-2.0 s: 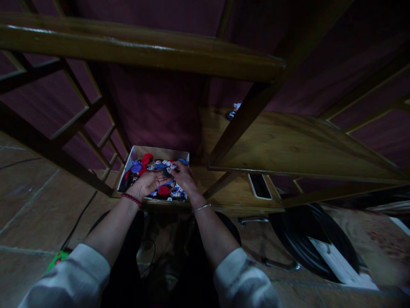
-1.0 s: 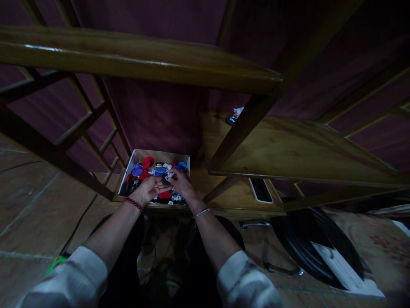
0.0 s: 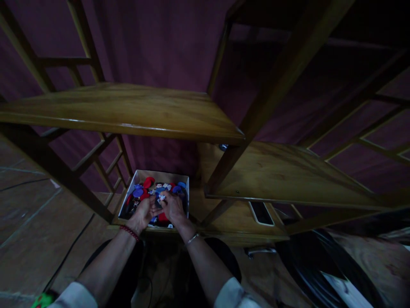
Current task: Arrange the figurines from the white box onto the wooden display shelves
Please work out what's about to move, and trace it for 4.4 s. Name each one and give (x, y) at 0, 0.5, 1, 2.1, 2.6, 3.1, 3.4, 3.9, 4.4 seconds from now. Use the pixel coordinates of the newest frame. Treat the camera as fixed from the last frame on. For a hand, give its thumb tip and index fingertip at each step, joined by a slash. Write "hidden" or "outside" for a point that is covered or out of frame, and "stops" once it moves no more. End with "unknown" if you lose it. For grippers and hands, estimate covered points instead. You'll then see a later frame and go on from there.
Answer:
small white-haired figurine on a dark round base: (160, 199) (159, 199) (166, 206) (211, 252) (278, 250) (308, 212) (297, 192) (288, 166) (275, 152)
left hand: (156, 199)/(158, 199) (156, 199)/(157, 197) (164, 208)/(163, 207) (204, 252)/(211, 252) (264, 255)/(285, 257) (303, 223)/(323, 226) (289, 200)/(303, 193) (287, 181)/(295, 167) (272, 170)/(277, 159)
right hand: (162, 203)/(158, 197) (161, 202)/(157, 196) (168, 209)/(164, 201) (217, 255)/(208, 232) (280, 253)/(266, 219) (304, 215)/(292, 191) (298, 193)/(289, 176) (284, 168)/(281, 156) (270, 154)/(269, 147)

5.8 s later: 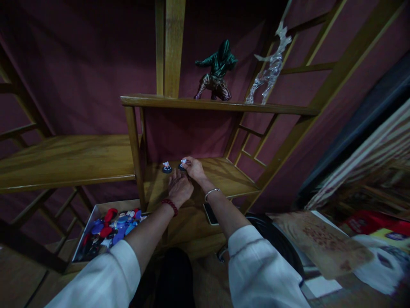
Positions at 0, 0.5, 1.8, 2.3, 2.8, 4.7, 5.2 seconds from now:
right hand: (183, 165)/(181, 161) (182, 165)/(180, 161) (182, 166)/(179, 163) (181, 166)/(179, 159) (180, 164)/(178, 162) (166, 167)/(163, 165) (165, 167)/(163, 164)

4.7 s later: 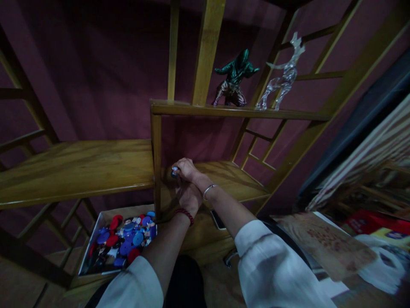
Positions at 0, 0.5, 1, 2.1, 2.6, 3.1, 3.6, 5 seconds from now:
right hand: (175, 172)/(172, 170) (174, 172)/(171, 169) (185, 166)/(182, 159) (167, 239)/(155, 233) (134, 267)/(123, 261) (131, 255)/(124, 250) (142, 254)/(137, 248) (138, 244)/(133, 233)

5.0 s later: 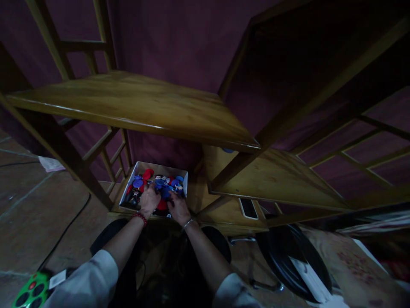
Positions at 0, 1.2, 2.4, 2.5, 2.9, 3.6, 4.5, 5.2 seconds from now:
left hand: (157, 192)/(156, 185) (158, 190)/(155, 183) (154, 187)/(156, 180) (155, 186)/(156, 179) (161, 188)/(162, 184) (169, 215)/(168, 215) (172, 212)/(177, 214) (174, 208)/(179, 203)
right hand: (170, 203)/(166, 192) (169, 188)/(169, 181) (168, 185)/(166, 181) (169, 187)/(168, 184) (169, 200)/(169, 196) (179, 204)/(176, 199) (175, 211)/(172, 206) (175, 206)/(170, 201)

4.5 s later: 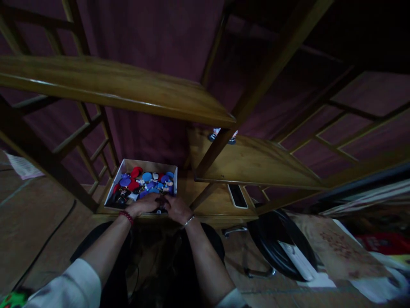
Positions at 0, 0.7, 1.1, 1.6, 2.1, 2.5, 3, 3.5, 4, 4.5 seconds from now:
left hand: (161, 205)/(166, 208) (163, 201)/(168, 196) (142, 193)/(147, 192) (116, 189)/(120, 187) (133, 187)/(133, 184) (142, 185)/(146, 183) (136, 182)/(139, 178) (124, 182)/(126, 177) (126, 184)/(130, 183) (130, 199)/(138, 194)
right hand: (165, 204)/(161, 200) (164, 199)/(159, 195) (155, 198)/(152, 193) (148, 196)/(144, 190) (145, 194)/(142, 190) (148, 193)/(143, 187) (146, 192)/(143, 190) (146, 191)/(144, 188) (135, 198)/(131, 195) (145, 189)/(142, 186)

